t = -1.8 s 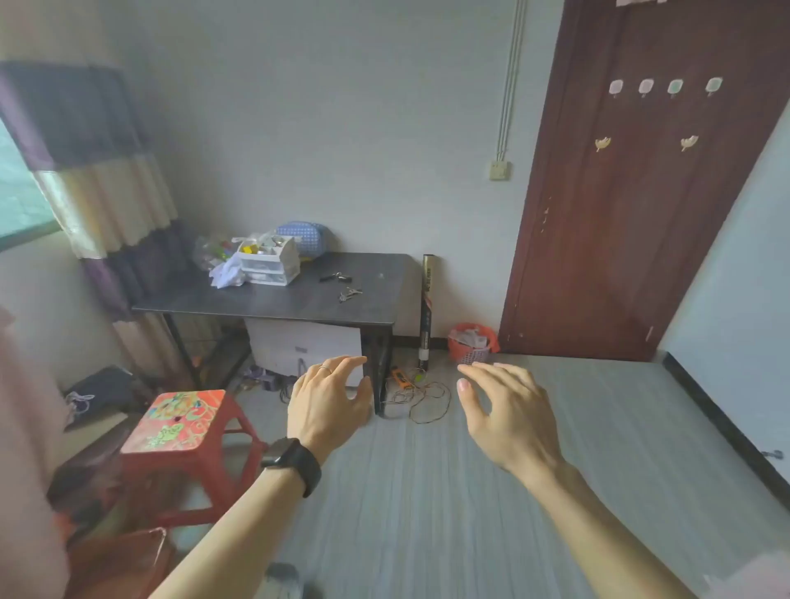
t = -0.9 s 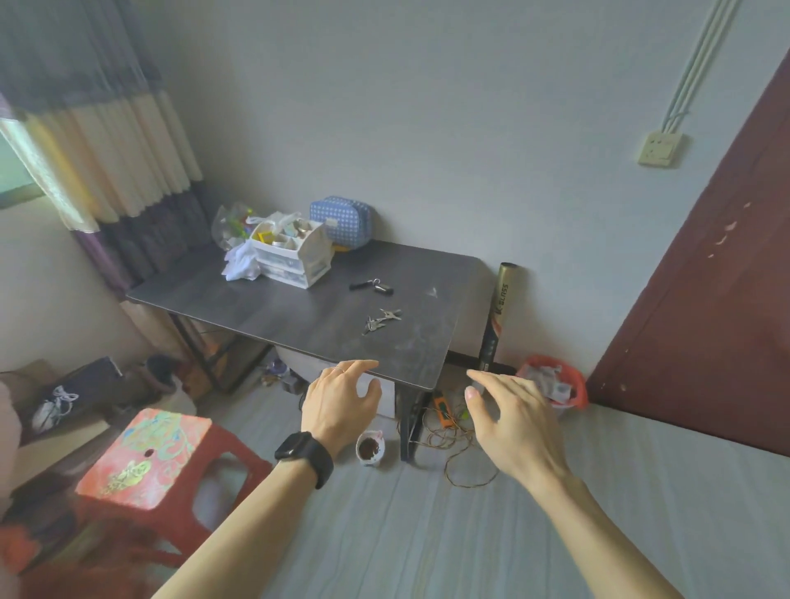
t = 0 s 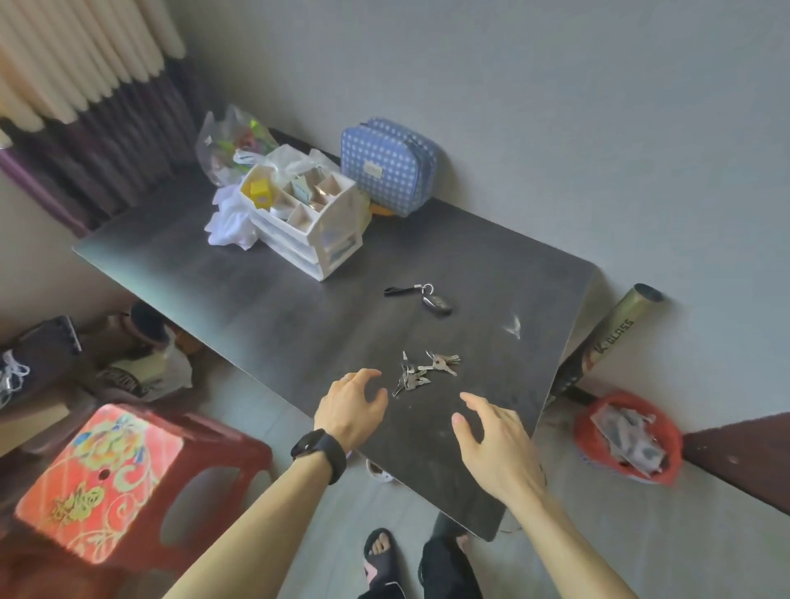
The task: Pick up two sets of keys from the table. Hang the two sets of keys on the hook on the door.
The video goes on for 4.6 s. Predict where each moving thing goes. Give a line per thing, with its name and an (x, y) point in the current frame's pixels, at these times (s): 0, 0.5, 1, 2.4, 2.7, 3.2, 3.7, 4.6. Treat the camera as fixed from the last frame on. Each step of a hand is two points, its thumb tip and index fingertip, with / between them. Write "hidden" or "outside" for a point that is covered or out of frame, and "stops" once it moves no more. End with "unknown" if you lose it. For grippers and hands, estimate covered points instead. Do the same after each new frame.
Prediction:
key ring bunch with a black-headed key: (409, 377) (409, 368) (416, 364) outside hidden hidden hidden hidden
left hand: (383, 389)/(381, 373) (415, 373)/(403, 371) (416, 358)/(416, 362) unknown
right hand: (460, 415)/(462, 392) (427, 362)/(432, 352) (459, 355)/(455, 356) unknown

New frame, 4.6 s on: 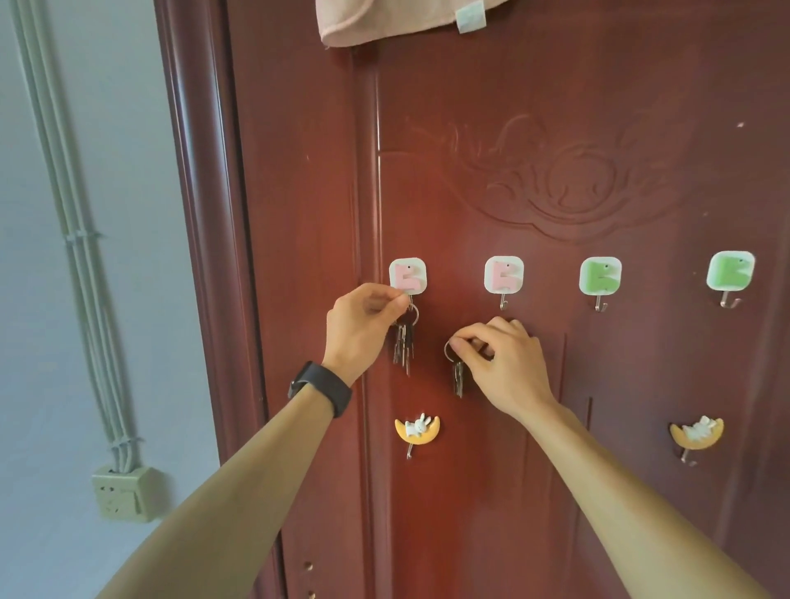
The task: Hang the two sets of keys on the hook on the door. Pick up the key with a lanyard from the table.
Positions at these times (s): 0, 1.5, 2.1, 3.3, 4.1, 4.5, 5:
key ring bunch with silver keys: (457, 368) (513, 363) (498, 339) hidden hidden hidden hidden
left hand: (405, 296)/(402, 298) (501, 334)/(505, 345) (492, 307)/(490, 320) outside unknown
right hand: (455, 340)/(453, 345) (535, 340)/(530, 331) (530, 368)/(545, 319) outside outside outside outside

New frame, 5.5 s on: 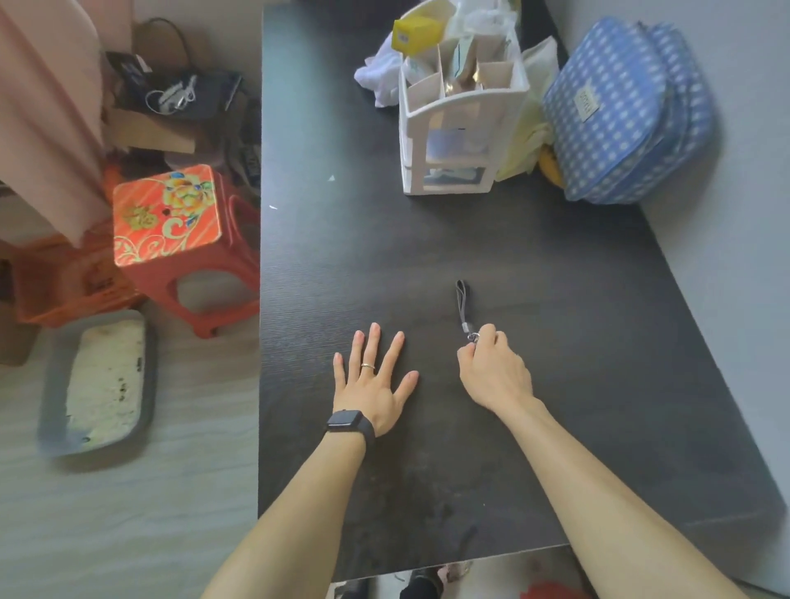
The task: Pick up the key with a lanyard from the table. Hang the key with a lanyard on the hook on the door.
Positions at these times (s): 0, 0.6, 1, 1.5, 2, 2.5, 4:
black key fob with lanyard: (472, 333) outside outside hidden hidden hidden hidden
left hand: (413, 371)/(398, 332) (565, 520)/(548, 535) unknown
right hand: (472, 343)/(481, 346) outside outside unknown

